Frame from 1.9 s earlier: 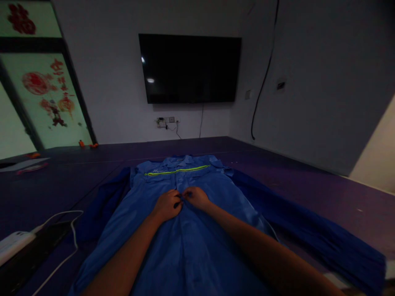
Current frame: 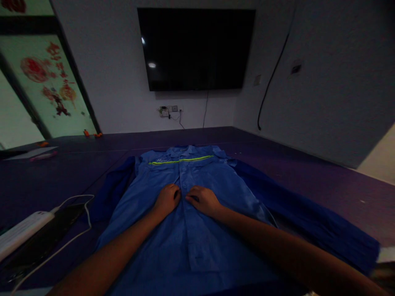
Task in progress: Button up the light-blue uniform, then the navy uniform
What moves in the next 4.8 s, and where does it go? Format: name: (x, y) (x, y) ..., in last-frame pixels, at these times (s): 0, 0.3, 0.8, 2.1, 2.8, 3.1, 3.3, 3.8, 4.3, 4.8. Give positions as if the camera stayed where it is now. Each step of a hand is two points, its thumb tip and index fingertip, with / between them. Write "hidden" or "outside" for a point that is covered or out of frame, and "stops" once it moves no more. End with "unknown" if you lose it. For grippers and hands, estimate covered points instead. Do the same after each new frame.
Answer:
left hand: (180, 193)/(180, 197) (181, 203)/(183, 206) (185, 213)/(184, 214) (185, 213)/(188, 212) (187, 208)/(188, 209) (186, 208)/(187, 209) (185, 209)/(187, 209) (185, 212)/(189, 208) stops
right hand: (186, 199)/(186, 200) (193, 210)/(190, 212) (194, 212)/(191, 211) (199, 210)/(192, 208) (197, 208)/(190, 205) (195, 210)/(188, 201) (194, 210)/(190, 205) (194, 211)/(190, 213) stops

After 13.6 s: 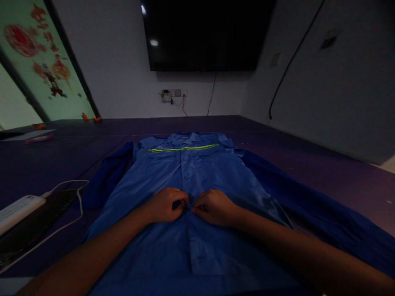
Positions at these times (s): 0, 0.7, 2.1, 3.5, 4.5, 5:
right hand: (194, 211)/(195, 213) (197, 211)/(195, 216) (195, 209)/(189, 208) (194, 206)/(191, 208) (193, 204)/(188, 203) (192, 206)/(189, 205)

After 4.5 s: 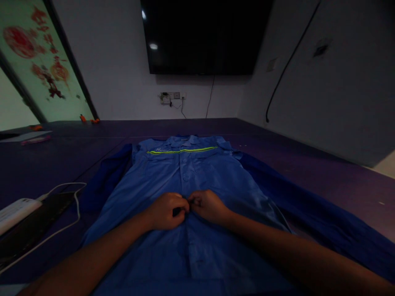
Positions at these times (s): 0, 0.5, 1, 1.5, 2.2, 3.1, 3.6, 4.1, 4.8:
left hand: (183, 213)/(189, 216) (182, 209)/(188, 214) (183, 214)/(178, 216) (183, 245)/(178, 240) (193, 271)/(186, 263) (195, 277)/(188, 263) (191, 273)/(191, 262) (190, 233)/(185, 229) (198, 227)/(191, 223)
right hand: (192, 207)/(187, 206) (191, 209)/(188, 208) (193, 209)/(189, 207) (195, 270)/(205, 248) (203, 295)/(207, 258) (204, 270)/(208, 260) (209, 265)/(202, 255) (198, 223)/(204, 221) (194, 208)/(201, 213)

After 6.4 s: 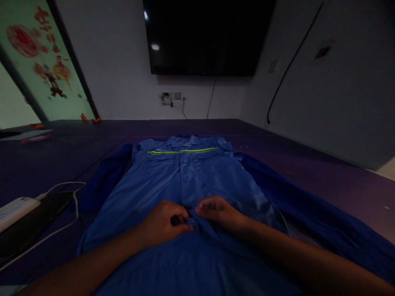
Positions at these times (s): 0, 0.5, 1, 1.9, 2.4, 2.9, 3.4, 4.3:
left hand: (193, 230)/(187, 228) (194, 233)/(188, 233) (192, 231)/(187, 229) (190, 231)/(192, 224) (186, 228)/(190, 229) (185, 227)/(188, 229) (187, 227)/(188, 227) (190, 228)/(182, 232)
right hand: (194, 211)/(201, 219) (195, 210)/(208, 225) (196, 212)/(200, 221) (193, 231)/(194, 225) (194, 237)/(194, 227) (194, 232)/(195, 225) (199, 241)/(202, 229) (196, 233)/(200, 228)

